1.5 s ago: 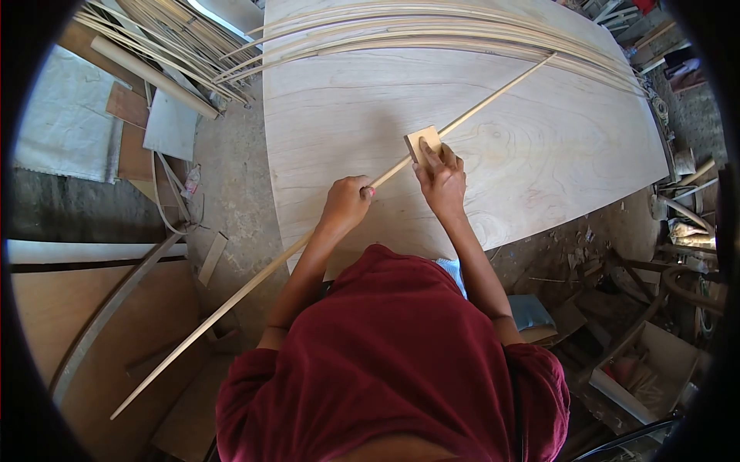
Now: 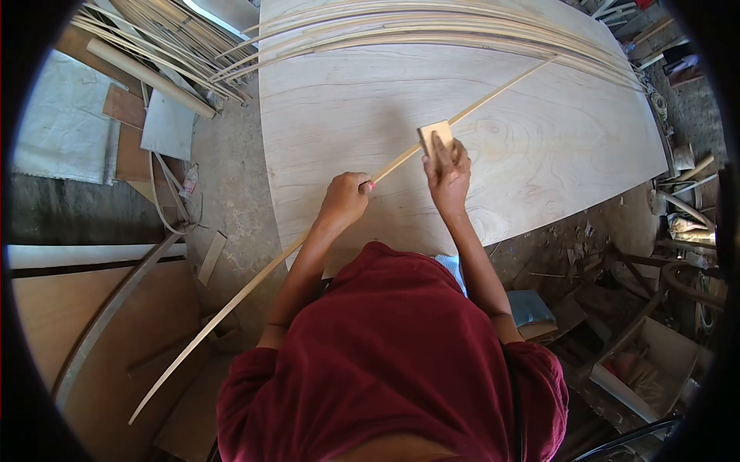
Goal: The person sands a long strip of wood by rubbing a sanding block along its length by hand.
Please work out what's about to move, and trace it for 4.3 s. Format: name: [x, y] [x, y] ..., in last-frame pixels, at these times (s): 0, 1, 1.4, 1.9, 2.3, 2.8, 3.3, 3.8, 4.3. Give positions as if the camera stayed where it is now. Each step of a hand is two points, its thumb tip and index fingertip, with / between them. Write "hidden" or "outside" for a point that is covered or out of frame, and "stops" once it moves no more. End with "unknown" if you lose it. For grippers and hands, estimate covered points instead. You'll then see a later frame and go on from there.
wooden sanding block: [437, 140] [425, 146] [409, 157] [405, 160] [395, 170] [398, 168] [396, 168] [398, 166] [404, 164]
right hand: [422, 162]/[431, 136] [417, 168]/[421, 142] [403, 183]/[406, 156] [400, 188]/[401, 161] [390, 198]/[389, 170] [396, 192]/[399, 164] [390, 196]/[391, 167] [399, 187]/[402, 160] [399, 190]/[401, 161]

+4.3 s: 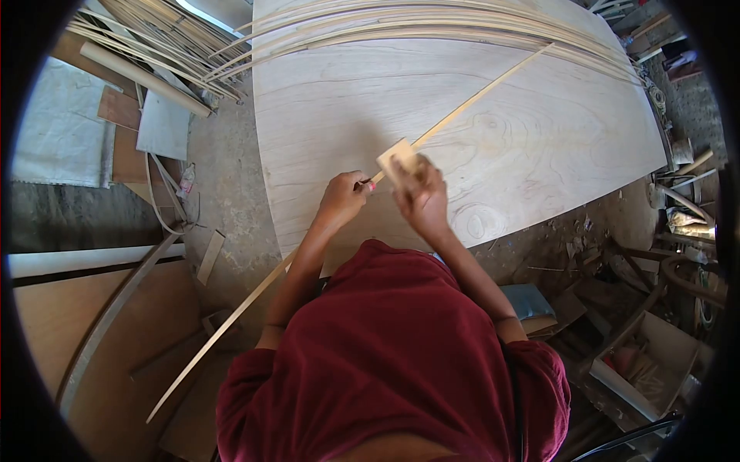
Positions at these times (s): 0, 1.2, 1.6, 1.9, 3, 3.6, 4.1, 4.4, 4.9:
wooden sanding block: [399, 162] [396, 160] [397, 158] [430, 139] [429, 140] [429, 138] [423, 142] [407, 153] [394, 166]
right hand: [395, 188]/[396, 160] [393, 190]/[392, 161] [396, 184]/[398, 155] [417, 163]/[425, 136] [419, 161]/[424, 135] [421, 161]/[425, 136] [417, 165]/[421, 139] [403, 181]/[401, 154] [394, 193]/[390, 164]

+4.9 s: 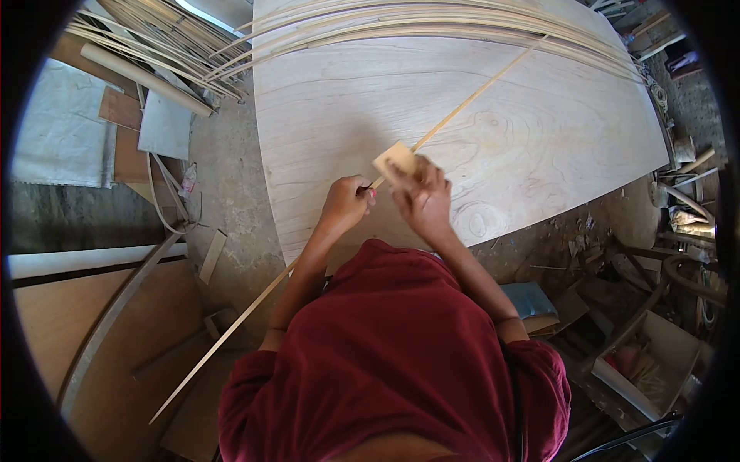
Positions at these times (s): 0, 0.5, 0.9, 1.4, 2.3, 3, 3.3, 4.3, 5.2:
wooden sanding block: [395, 164] [393, 165] [395, 161] [409, 152] [435, 137] [405, 156] [437, 138] [415, 146] [387, 165]
right hand: [396, 191]/[392, 162] [392, 195]/[387, 168] [396, 189]/[392, 160] [408, 177]/[408, 150] [426, 158]/[429, 133] [405, 181]/[404, 154] [423, 162]/[426, 138] [404, 172]/[406, 146] [384, 193]/[380, 166]

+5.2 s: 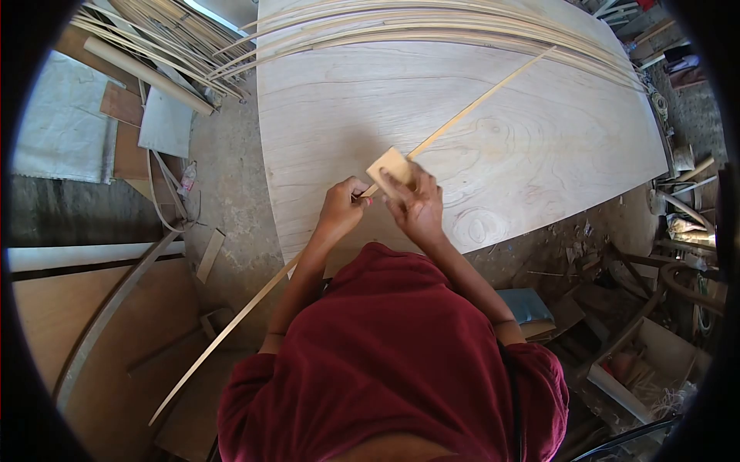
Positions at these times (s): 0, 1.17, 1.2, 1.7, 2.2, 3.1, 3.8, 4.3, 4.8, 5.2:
wooden sanding block: [391, 171] [416, 159] [423, 155] [416, 155] [419, 154] [385, 183] [426, 153] [418, 155] [408, 165] [387, 182]
right hand: [387, 198]/[384, 171] [404, 187]/[406, 163] [410, 182]/[413, 158] [405, 182]/[407, 157] [409, 182]/[409, 157] [387, 205]/[381, 182] [417, 178]/[416, 153] [414, 178]/[412, 154] [404, 191]/[400, 167] [387, 207]/[381, 180]

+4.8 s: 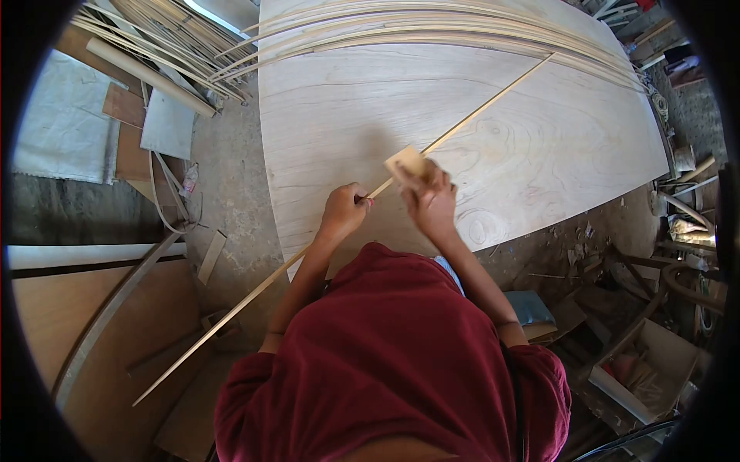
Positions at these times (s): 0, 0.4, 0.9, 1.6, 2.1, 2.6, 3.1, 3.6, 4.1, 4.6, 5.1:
wooden sanding block: [407, 166] [386, 182] [388, 183] [402, 170] [399, 170] [397, 173] [387, 181] [390, 181] [385, 185] [389, 181] [402, 178]
right hand: [403, 192]/[399, 168] [386, 207]/[380, 181] [386, 209]/[378, 185] [399, 193]/[397, 170] [397, 195]/[394, 171] [394, 199]/[392, 175] [383, 208]/[377, 184] [387, 209]/[382, 184] [384, 210]/[377, 186] [390, 206]/[386, 181] [398, 204]/[396, 181]

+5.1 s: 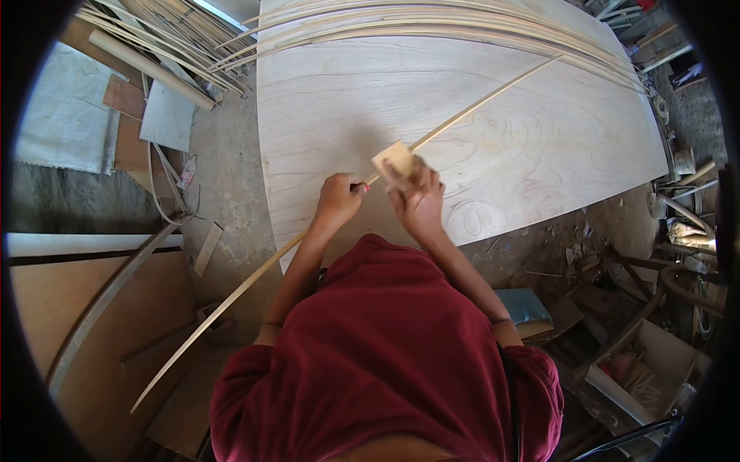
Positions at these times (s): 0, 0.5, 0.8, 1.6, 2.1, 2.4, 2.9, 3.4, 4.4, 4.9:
long thin wooden strip: [371, 180] [371, 188] [381, 183] [400, 178] [403, 169] [397, 165] stops
wooden sanding block: [394, 163] [410, 164] [431, 149] [426, 173] [429, 153] [454, 125] [441, 131] [446, 128] [445, 129] [431, 139]
left hand: [365, 187]/[360, 186] [368, 191]/[367, 192] [375, 187]/[371, 188] [401, 183]/[395, 184] [404, 175]/[394, 180] [395, 170]/[387, 176] [402, 172]/[394, 174] [401, 173]/[392, 175] [392, 172]/[395, 171] [391, 172]/[393, 166]
right hand: [390, 189]/[388, 165] [406, 186]/[403, 163] [425, 171]/[426, 148] [423, 198]/[419, 175] [426, 177]/[425, 154] [444, 144]/[450, 121] [436, 153]/[437, 129] [433, 153]/[437, 127] [432, 153]/[435, 130] [429, 163]/[429, 138]

